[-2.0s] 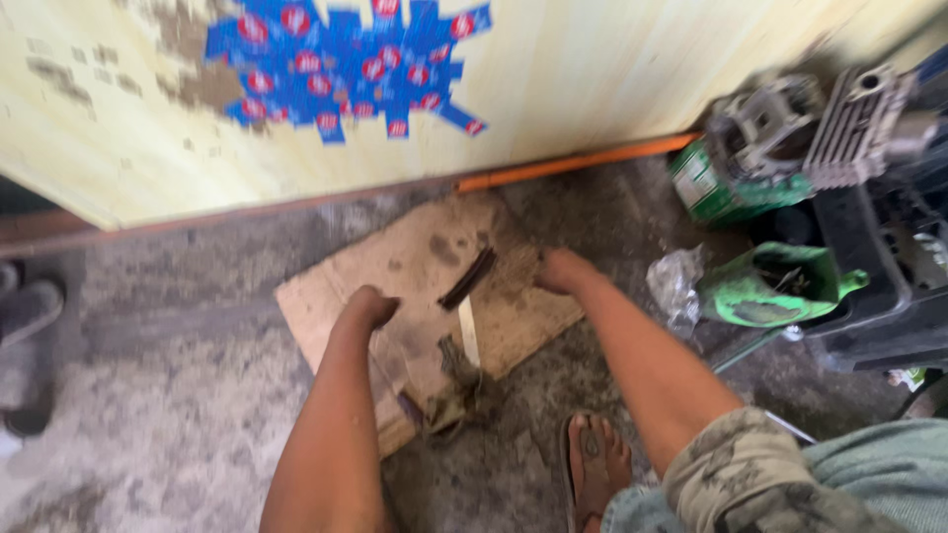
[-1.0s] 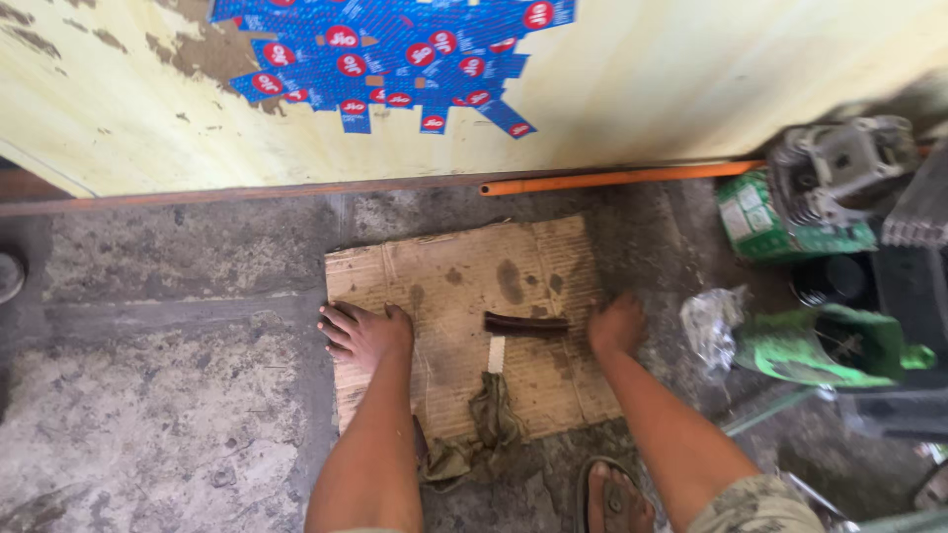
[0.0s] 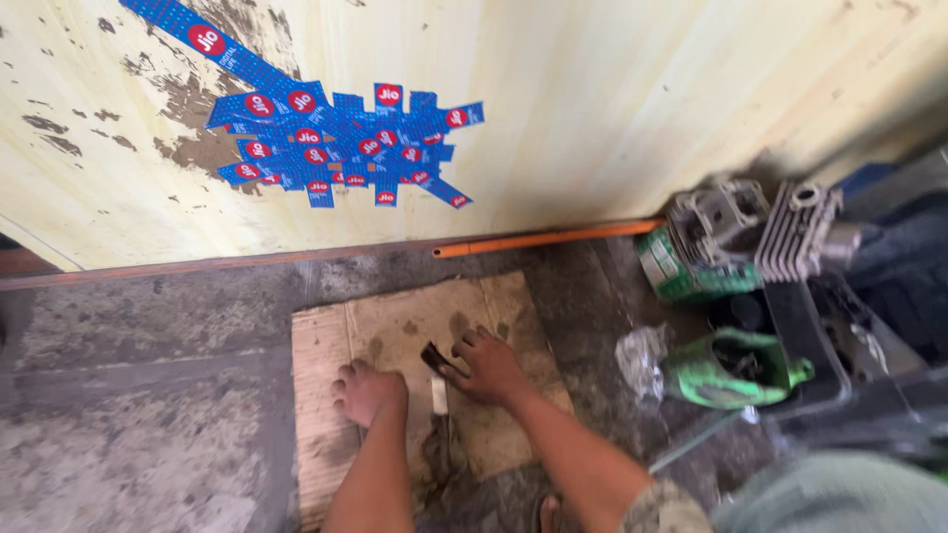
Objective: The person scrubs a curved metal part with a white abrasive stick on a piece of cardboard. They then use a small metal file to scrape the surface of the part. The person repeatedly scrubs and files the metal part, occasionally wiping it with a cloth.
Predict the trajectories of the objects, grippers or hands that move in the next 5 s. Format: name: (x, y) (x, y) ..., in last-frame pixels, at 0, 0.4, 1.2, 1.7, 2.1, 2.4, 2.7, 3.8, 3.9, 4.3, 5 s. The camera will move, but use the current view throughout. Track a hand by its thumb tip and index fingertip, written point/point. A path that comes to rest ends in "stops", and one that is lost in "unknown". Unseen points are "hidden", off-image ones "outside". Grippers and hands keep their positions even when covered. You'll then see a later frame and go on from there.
curved dark metal part: (449, 370) (445, 365) (452, 318) (443, 317) (443, 317) (443, 317) (443, 317) (404, 336) (401, 334) (404, 324) (405, 311)
flat silvery-white file: (440, 398) (440, 398) (440, 398) (440, 398) (452, 370) (521, 320) (520, 309) (510, 362) stops
dirty olive rag: (441, 462) (441, 462) (441, 462) (441, 462) (441, 462) (441, 462) (441, 462) (503, 377) (502, 354) (478, 356) (478, 356)
left hand: (388, 373)/(359, 363) (421, 385)/(379, 371) (411, 408)/(379, 357) (405, 382)/(376, 349) (401, 369)/(372, 341) (403, 330)/(375, 288) (400, 331)/(413, 285) (374, 348)/(383, 365) (371, 348)/(382, 362) (374, 346)/(367, 353) (380, 332)/(361, 335)
right hand: (447, 371)/(458, 356) (479, 382)/(473, 369) (478, 325)/(477, 293) (455, 369)/(468, 372) (460, 376)/(468, 376) (522, 329)/(531, 333) (504, 303)/(528, 307) (568, 283)/(572, 283) (560, 279)/(567, 270) (473, 328)/(474, 321) (472, 452)/(472, 453)

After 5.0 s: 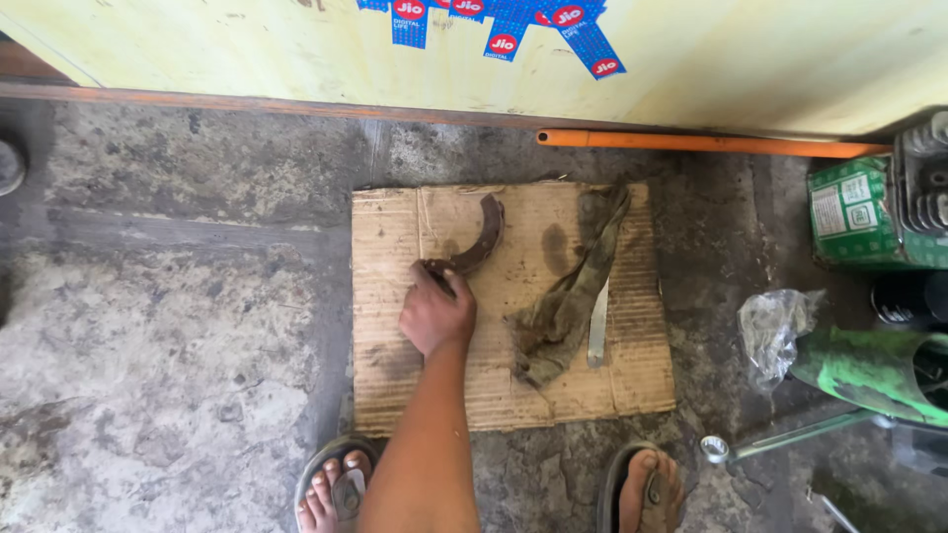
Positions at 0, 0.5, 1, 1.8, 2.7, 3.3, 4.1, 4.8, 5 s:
curved dark metal part: (480, 247) (469, 250) (465, 266) (463, 261) (523, 311) (513, 270) (500, 259) stops
flat silvery-white file: (598, 318) (598, 318) (598, 318) (598, 318) (598, 318) (598, 318) (598, 318) (598, 318) (589, 300)
dirty olive rag: (566, 308) (566, 308) (566, 308) (566, 308) (566, 308) (566, 308) (593, 262) (716, 226) (716, 226)
short dark brown stick: hidden hidden hidden (441, 438) (573, 302) (558, 286) (507, 327) stops
left hand: (448, 274)/(422, 269) (439, 281)/(408, 270) (440, 296)/(409, 289) (428, 304)/(432, 269) (485, 327)/(482, 307) (496, 303)/(485, 276) (477, 282)/(465, 291) (474, 281)/(464, 292) (483, 289)/(471, 296)
right hand: (532, 444)/(530, 438) (532, 446)/(529, 447) (483, 405)/(486, 416) (437, 423)/(447, 396) (560, 293)/(560, 292) (542, 282)/(547, 276) (577, 281)/(616, 256) (671, 265)/(690, 271) (588, 308)/(609, 309)

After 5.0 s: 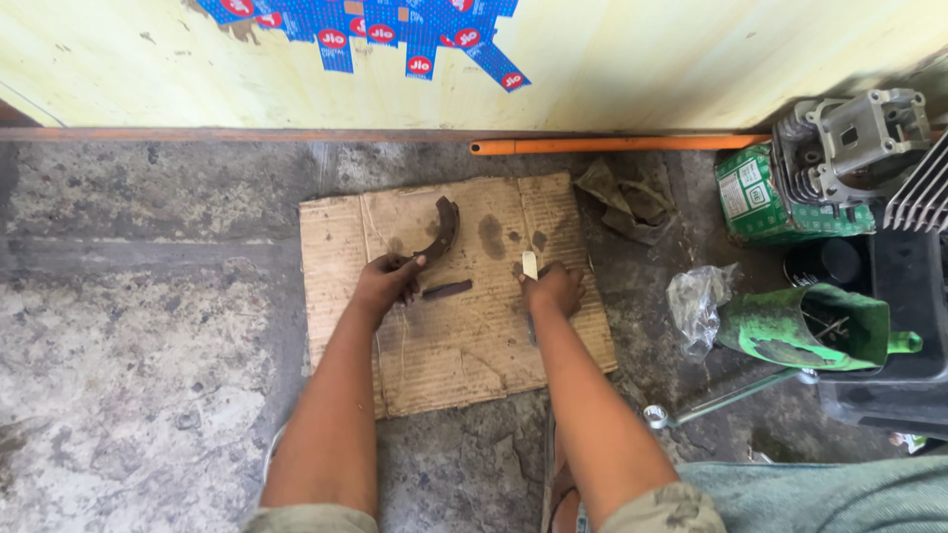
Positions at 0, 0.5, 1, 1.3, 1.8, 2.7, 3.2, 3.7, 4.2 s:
flat silvery-white file: (530, 275) (509, 240) (456, 253) (449, 253) (471, 246) (478, 243) (483, 239) (480, 242) (471, 246)
left hand: (423, 259)/(416, 270) (431, 258)/(413, 250) (430, 265)/(412, 241) (431, 273)/(421, 248) (431, 275)/(425, 254) (442, 269)/(428, 256) stops
right hand: (523, 277)/(543, 277) (510, 241)/(519, 240) (459, 252)/(458, 260) (452, 250)/(451, 259) (475, 240)/(490, 241) (481, 244)/(484, 247) (483, 238)/(490, 243) (481, 241)/(487, 245) (469, 244)/(477, 251)

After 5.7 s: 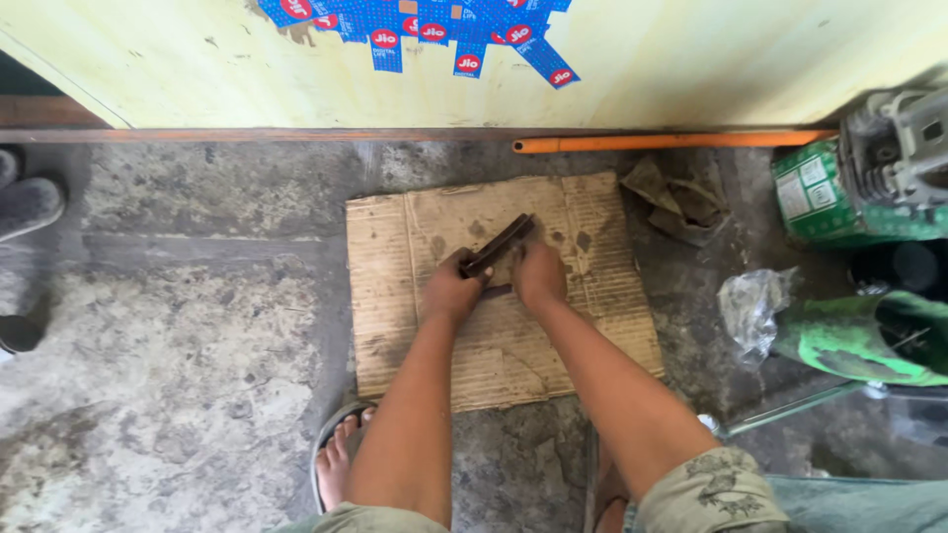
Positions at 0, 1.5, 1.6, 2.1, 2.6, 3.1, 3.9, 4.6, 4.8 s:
flat silvery-white file: (521, 250) (511, 245) (527, 237) (529, 235) (516, 238) (502, 243) (501, 240) (511, 241) (520, 230)
right hand: (517, 250)/(524, 256) (511, 251)/(515, 251) (521, 241)/(527, 238) (519, 232)/(527, 226) (509, 243)/(517, 247) (497, 244)/(511, 245) (505, 238)/(511, 245) (505, 238)/(513, 239) (512, 245)/(522, 250)

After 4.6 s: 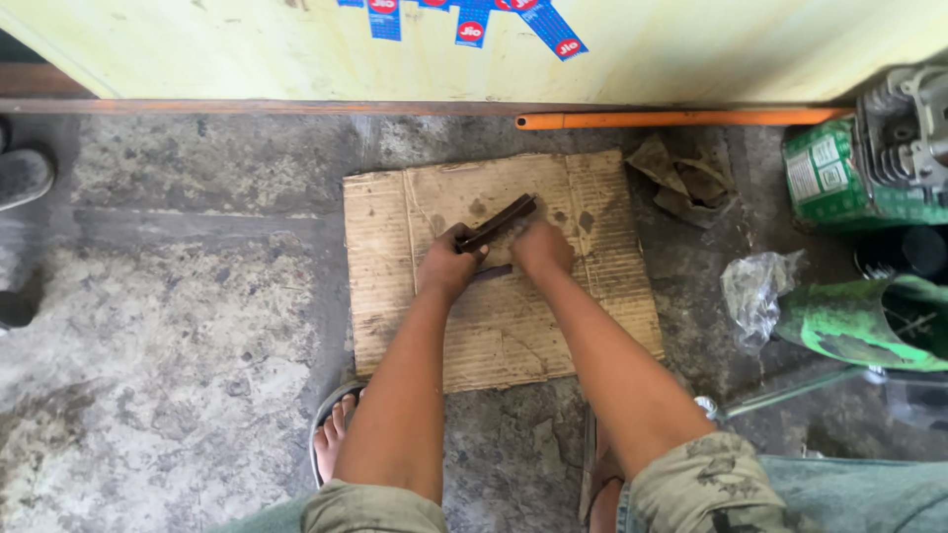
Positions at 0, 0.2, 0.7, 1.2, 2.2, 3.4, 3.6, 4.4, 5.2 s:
flat silvery-white file: (520, 230) (529, 218) (522, 222) (532, 226) (536, 216) (536, 269) (528, 271) (513, 234) (511, 241)
left hand: (485, 248)/(474, 236) (485, 247)/(471, 234) (485, 250)/(473, 239) (492, 251)/(479, 236) (488, 252)/(475, 237) (486, 252)/(476, 231) (490, 260)/(479, 230) (502, 279)/(491, 240) (499, 279)/(493, 243)
right hand: (514, 226)/(521, 227) (521, 233)/(530, 238) (519, 224)/(526, 236) (532, 221)/(537, 230) (521, 220)/(531, 231) (520, 226)/(516, 244) (515, 236)/(510, 246) (520, 240)/(520, 238) (509, 248)/(515, 241)

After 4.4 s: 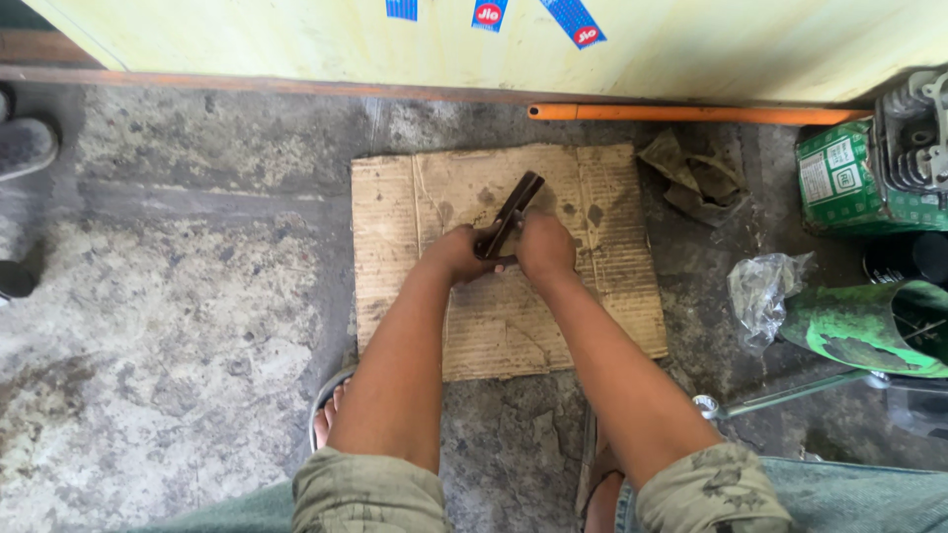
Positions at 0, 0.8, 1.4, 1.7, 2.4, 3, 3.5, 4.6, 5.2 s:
flat silvery-white file: (520, 225) (517, 231) (517, 237) (528, 232) (519, 238) (519, 235) (519, 256) (514, 240) (514, 244)
right hand: (526, 231)/(526, 229) (515, 239)/(521, 233) (515, 243)/(518, 241) (522, 238)/(527, 233) (519, 243)/(523, 237) (515, 240)/(527, 241) (511, 241)/(519, 255) stops

